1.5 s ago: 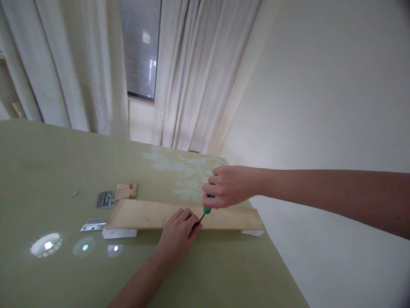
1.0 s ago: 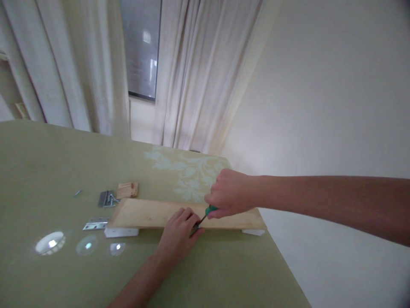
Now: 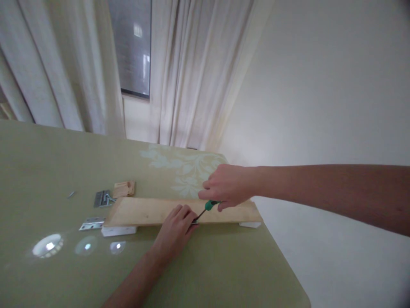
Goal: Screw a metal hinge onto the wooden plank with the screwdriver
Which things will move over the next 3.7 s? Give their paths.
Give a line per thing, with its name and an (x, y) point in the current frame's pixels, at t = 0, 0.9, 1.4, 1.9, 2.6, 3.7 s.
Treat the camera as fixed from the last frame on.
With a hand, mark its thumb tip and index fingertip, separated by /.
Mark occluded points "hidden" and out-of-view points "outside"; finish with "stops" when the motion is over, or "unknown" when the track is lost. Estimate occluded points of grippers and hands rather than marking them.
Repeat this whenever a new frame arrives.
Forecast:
green-handled screwdriver: (209, 205) (206, 201) (206, 209) (214, 207) (234, 204) (216, 216)
left hand: (195, 223)/(196, 221) (195, 222)/(195, 221) (195, 220)/(195, 220) (194, 221)/(194, 219) (184, 225)/(192, 218) (189, 229)/(195, 226)
right hand: (214, 209)/(213, 200) (204, 205)/(208, 189) (212, 199)/(215, 204) (222, 195)/(227, 197) (229, 209)/(226, 209) (214, 218)/(217, 224)

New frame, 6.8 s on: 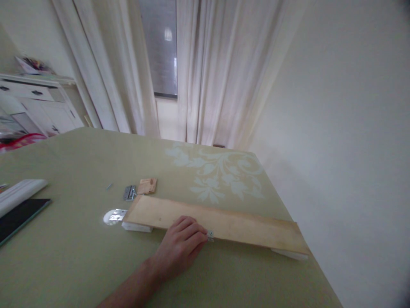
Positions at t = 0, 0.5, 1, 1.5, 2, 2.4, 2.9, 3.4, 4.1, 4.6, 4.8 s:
green-handled screwdriver: hidden hidden outside (250, 244) (244, 240) (242, 241) (239, 245) stops
left hand: (206, 238)/(207, 241) (206, 237)/(207, 242) (207, 240)/(206, 241) (203, 237)/(206, 241) (205, 237)/(205, 240) (206, 236)/(210, 233) (201, 237)/(209, 232) (201, 241)/(208, 237) stops

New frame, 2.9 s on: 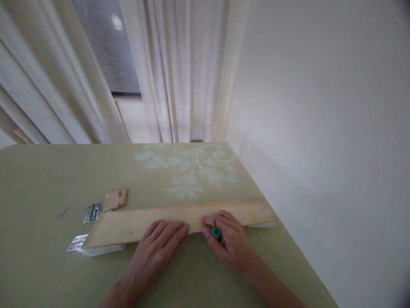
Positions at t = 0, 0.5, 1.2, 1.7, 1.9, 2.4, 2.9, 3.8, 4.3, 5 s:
green-handled screwdriver: (217, 232) (218, 232) (217, 232) (216, 232) (216, 232) (217, 230) (214, 229) (212, 227) (210, 231) (184, 209)
left hand: (180, 237)/(188, 229) (180, 241)/(188, 234) (178, 238)/(186, 235) (180, 237)/(187, 231) (180, 238)/(186, 233) (180, 236)/(184, 236) (185, 232)/(192, 224) (183, 238)/(187, 236) (184, 234)/(186, 227) (182, 230)/(183, 213)
right hand: (205, 230)/(201, 224) (206, 230)/(201, 224) (205, 231)/(201, 226) (204, 233)/(201, 226) (204, 232)/(201, 226) (204, 232)/(202, 226) (202, 230)/(200, 225) (201, 229)/(202, 226) (198, 231)/(198, 228) (177, 187)/(188, 213)

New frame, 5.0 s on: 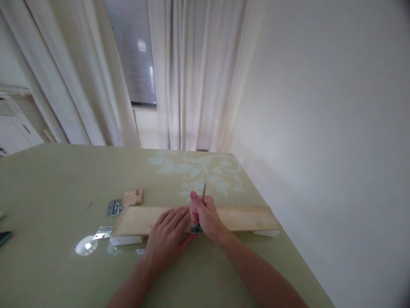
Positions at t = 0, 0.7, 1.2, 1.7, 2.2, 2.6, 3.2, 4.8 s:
green-handled screwdriver: (201, 207) (201, 203) (202, 207) (211, 202) (202, 193) (236, 184) (200, 201) (198, 200)
left hand: (192, 230)/(194, 214) (192, 230)/(193, 216) (192, 230)/(191, 216) (191, 231)/(191, 212) (179, 232)/(190, 214) (179, 218)/(181, 211) (180, 220)/(179, 217) (179, 220)/(180, 216)
right hand: (197, 187)/(202, 211) (190, 195)/(200, 220) (191, 196)/(195, 222) (198, 189)/(201, 213) (201, 201)/(198, 191) (229, 180)/(243, 168) (189, 200)/(192, 190) (191, 201)/(187, 185)

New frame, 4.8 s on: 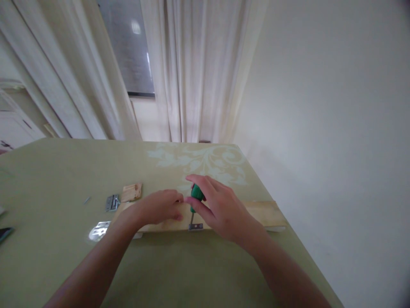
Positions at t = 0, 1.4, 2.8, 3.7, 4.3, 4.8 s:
green-handled screwdriver: (195, 198) (215, 193) (201, 209) (196, 216) (199, 207) (200, 208)
left hand: (179, 216)/(180, 212) (190, 226)/(199, 211) unknown
right hand: (187, 200)/(184, 182) (207, 193)/(205, 173) (200, 216)/(189, 197) (186, 219)/(190, 218) (189, 206)/(189, 204) (184, 206)/(196, 206)

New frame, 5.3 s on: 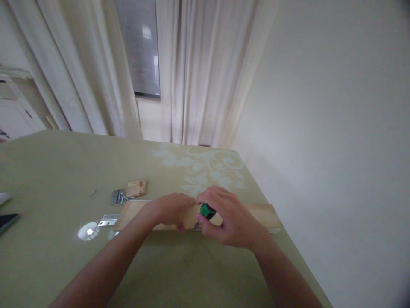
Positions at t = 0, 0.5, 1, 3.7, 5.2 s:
green-handled screwdriver: (206, 212) (209, 206) (211, 206) (207, 208) (201, 198)
left hand: (180, 228)/(189, 218) (185, 230)/(198, 207) (215, 220)/(212, 210) (215, 224)/(209, 209) (203, 216)/(204, 210)
right hand: (198, 215)/(201, 211) (216, 200)/(199, 188) (206, 202)/(209, 192) unknown

